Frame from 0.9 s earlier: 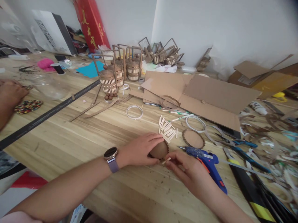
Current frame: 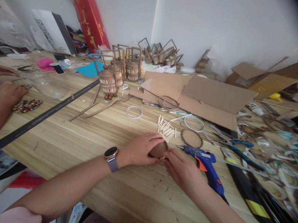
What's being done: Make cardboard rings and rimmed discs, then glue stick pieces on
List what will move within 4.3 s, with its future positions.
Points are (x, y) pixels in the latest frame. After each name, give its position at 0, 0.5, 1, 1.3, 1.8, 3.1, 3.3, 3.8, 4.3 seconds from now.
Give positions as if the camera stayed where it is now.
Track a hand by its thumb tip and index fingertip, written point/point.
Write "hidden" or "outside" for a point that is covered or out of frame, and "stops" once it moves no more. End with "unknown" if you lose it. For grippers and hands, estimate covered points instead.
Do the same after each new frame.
blue hot glue gun: (204, 159) (204, 159) (204, 160) (206, 160) (204, 158) (185, 172) stops
short pale wooden stick: (162, 159) (163, 157) (163, 157) (161, 157) (156, 155) stops
left hand: (158, 161)/(167, 143) (163, 161)/(168, 144) (162, 160)/(168, 145) (159, 160)/(166, 145) (154, 157)/(163, 141) stops
right hand: (166, 158)/(162, 161) (165, 157)/(160, 159) (204, 165)/(213, 176) (202, 168)/(208, 174) (196, 164)/(195, 164) (176, 172)/(178, 178) stops

